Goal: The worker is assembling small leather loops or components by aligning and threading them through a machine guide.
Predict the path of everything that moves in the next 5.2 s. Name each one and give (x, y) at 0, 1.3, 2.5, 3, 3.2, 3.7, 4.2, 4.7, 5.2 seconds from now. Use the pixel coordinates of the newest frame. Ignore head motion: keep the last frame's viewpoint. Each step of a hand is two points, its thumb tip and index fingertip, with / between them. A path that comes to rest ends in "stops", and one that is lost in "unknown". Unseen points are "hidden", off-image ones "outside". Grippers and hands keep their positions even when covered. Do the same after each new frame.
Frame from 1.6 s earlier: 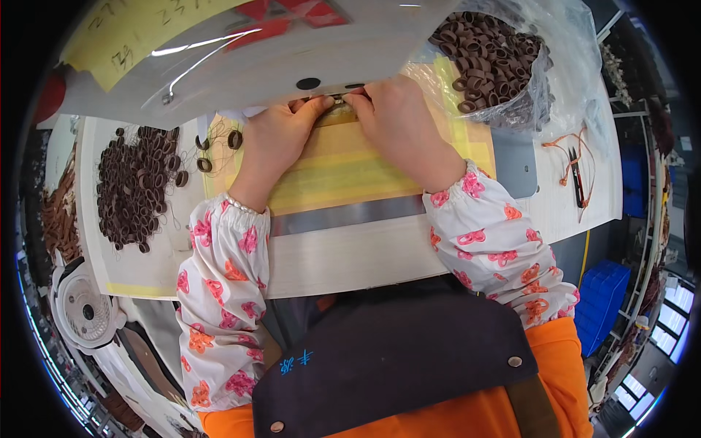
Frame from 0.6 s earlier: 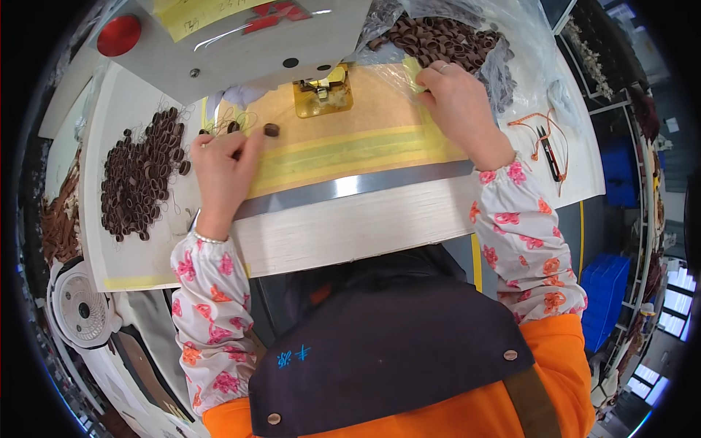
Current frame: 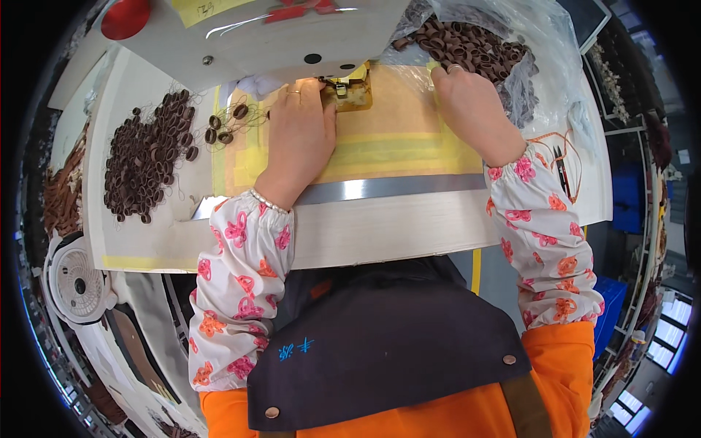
small brown leather loop: (447, 68) (340, 105) (344, 94) (340, 92) (343, 92) (345, 105) (364, 142) (329, 110) (344, 98)
left hand: (330, 104)/(321, 87) (334, 112)/(331, 101) (336, 92)/(327, 92) (331, 93)/(322, 101) (332, 90)/(321, 98) (341, 142)/(343, 135) (337, 121)/(343, 114) (337, 116)/(335, 106) (334, 98)/(322, 102)
right hand: (447, 92)/(448, 87) (352, 110)/(358, 98) (357, 91)/(369, 91) (354, 91)/(366, 89) (354, 90)/(367, 89) (343, 108)/(349, 106) (366, 146)/(368, 141) (342, 110)/(353, 112) (358, 94)/(363, 90)

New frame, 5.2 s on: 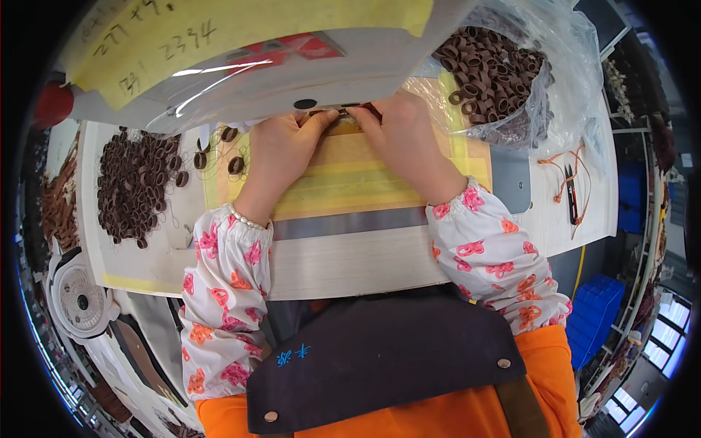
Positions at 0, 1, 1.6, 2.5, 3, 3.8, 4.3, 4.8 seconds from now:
small brown leather loop: (342, 112) (338, 110) (341, 103) (212, 151) stops
small brown leather loop: hidden hidden hidden (459, 81) (361, 113) (336, 127) (344, 105) (343, 105)
left hand: (330, 113)/(318, 116) (326, 109)/(311, 128) (331, 104)/(319, 110) (324, 124)/(312, 99) (325, 115)/(314, 111) (334, 129)/(327, 123) (342, 110)/(326, 108) (338, 105)/(326, 104)
right hand: (358, 110)/(363, 106) (352, 106)/(364, 104) (353, 103)/(365, 99) (460, 86)/(462, 72) (366, 121)/(364, 102) (348, 136)/(345, 122) (359, 108)/(365, 106) (353, 103)/(362, 98)

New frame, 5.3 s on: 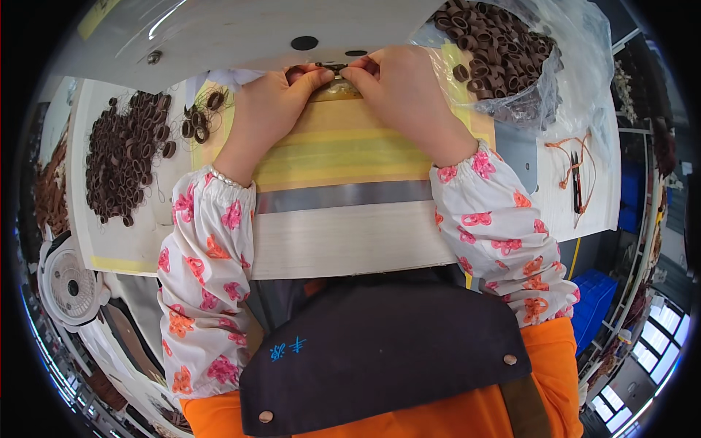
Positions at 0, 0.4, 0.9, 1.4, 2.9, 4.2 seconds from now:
small brown leather loop: (336, 70) (341, 72) (350, 85) (353, 164) (343, 74) (322, 99)
left hand: (330, 71)/(317, 75) (329, 72)/(314, 74) (330, 112)/(334, 103) (340, 105)/(347, 97) (331, 77)/(315, 89) (322, 112)/(300, 123)
right hand: (354, 71)/(366, 71) (355, 72)/(367, 71) (351, 85)/(364, 85) (348, 162)/(354, 151) (360, 76)/(367, 73) (449, 71)/(457, 63)

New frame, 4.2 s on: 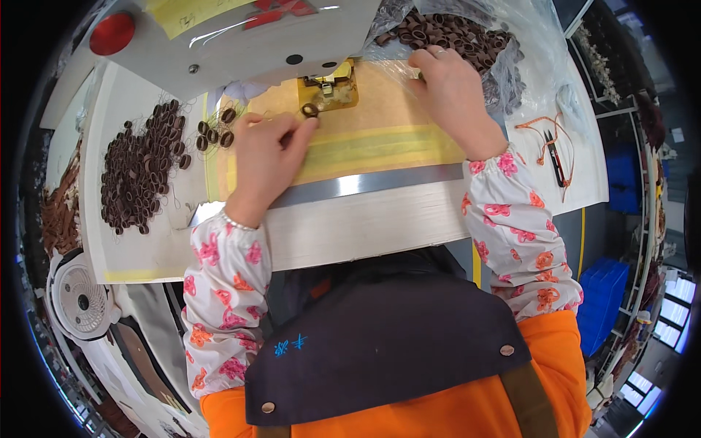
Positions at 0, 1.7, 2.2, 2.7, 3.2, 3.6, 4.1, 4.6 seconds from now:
small brown leather loop: (310, 109) (247, 114) stops
small brown leather loop: hidden (330, 104) (329, 92) (326, 92) (327, 91) (319, 92) (325, 87) (322, 110)
left hand: (312, 124)/(295, 136) (322, 106)/(313, 103) (324, 98)/(313, 95) (320, 93)/(311, 95) (319, 93)/(307, 97) (314, 93)/(302, 100) (318, 92)/(302, 99) (316, 139)/(324, 129)
right hand: (414, 77)/(419, 70) (336, 110)/(341, 102) (338, 92)/(342, 88) (337, 90)/(342, 88) (337, 88)/(344, 84) (332, 89)/(340, 84) (335, 89)/(349, 87) (327, 112)/(335, 102)

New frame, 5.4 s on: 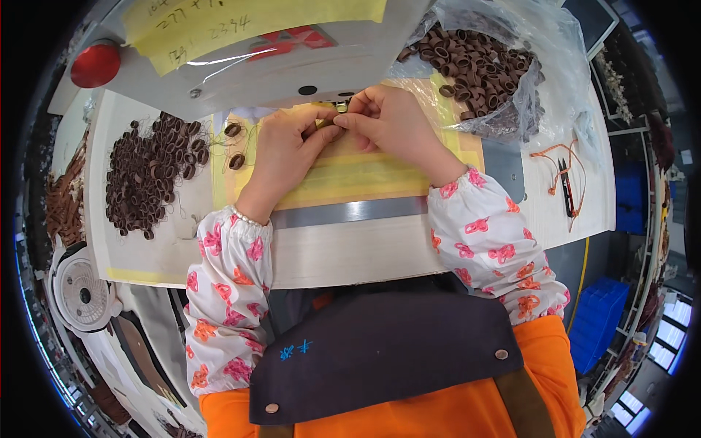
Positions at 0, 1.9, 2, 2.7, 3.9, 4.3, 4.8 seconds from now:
small brown leather loop: (332, 122) (343, 104) (343, 103) hidden (263, 134) stops
small brown leather loop: hidden hidden hidden (399, 55) (321, 140) (343, 123) (344, 108)
left hand: (335, 130)/(332, 119) (338, 104)/(317, 122) (339, 103)/(318, 119) (266, 135)/(263, 119) (344, 141)/(337, 135) (334, 127)/(332, 120) (336, 111)/(327, 111)
right hand: (343, 120)/(347, 117) (354, 106)/(364, 104) (354, 105)/(364, 103) (406, 57)/(407, 50) (343, 147)/(336, 131) (348, 132)/(352, 118) (354, 106)/(355, 100)

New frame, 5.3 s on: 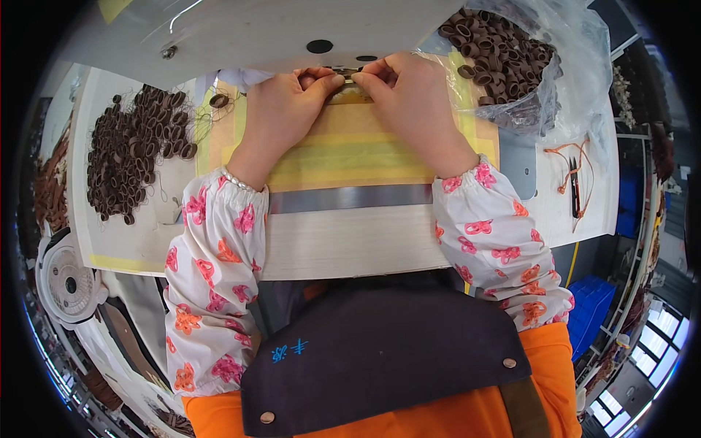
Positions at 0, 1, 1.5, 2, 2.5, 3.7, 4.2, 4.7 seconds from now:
small brown leather loop: (347, 78) (347, 71) (348, 96) (350, 98) (345, 85) (345, 82) (340, 78) (348, 76)
left hand: (336, 78)/(325, 79) (338, 75)/(322, 79) (330, 136)/(344, 123) (333, 105)/(332, 96) (337, 89)/(326, 88) (340, 78)/(316, 99) (328, 82)/(313, 95) (337, 75)/(326, 80)
right hand: (363, 78)/(375, 77) (359, 76)/(373, 74) (349, 103)/(354, 96) (359, 105)/(367, 107) (354, 89)/(366, 82) (361, 81)/(373, 80) (358, 81)/(369, 82) (371, 78)/(380, 68)

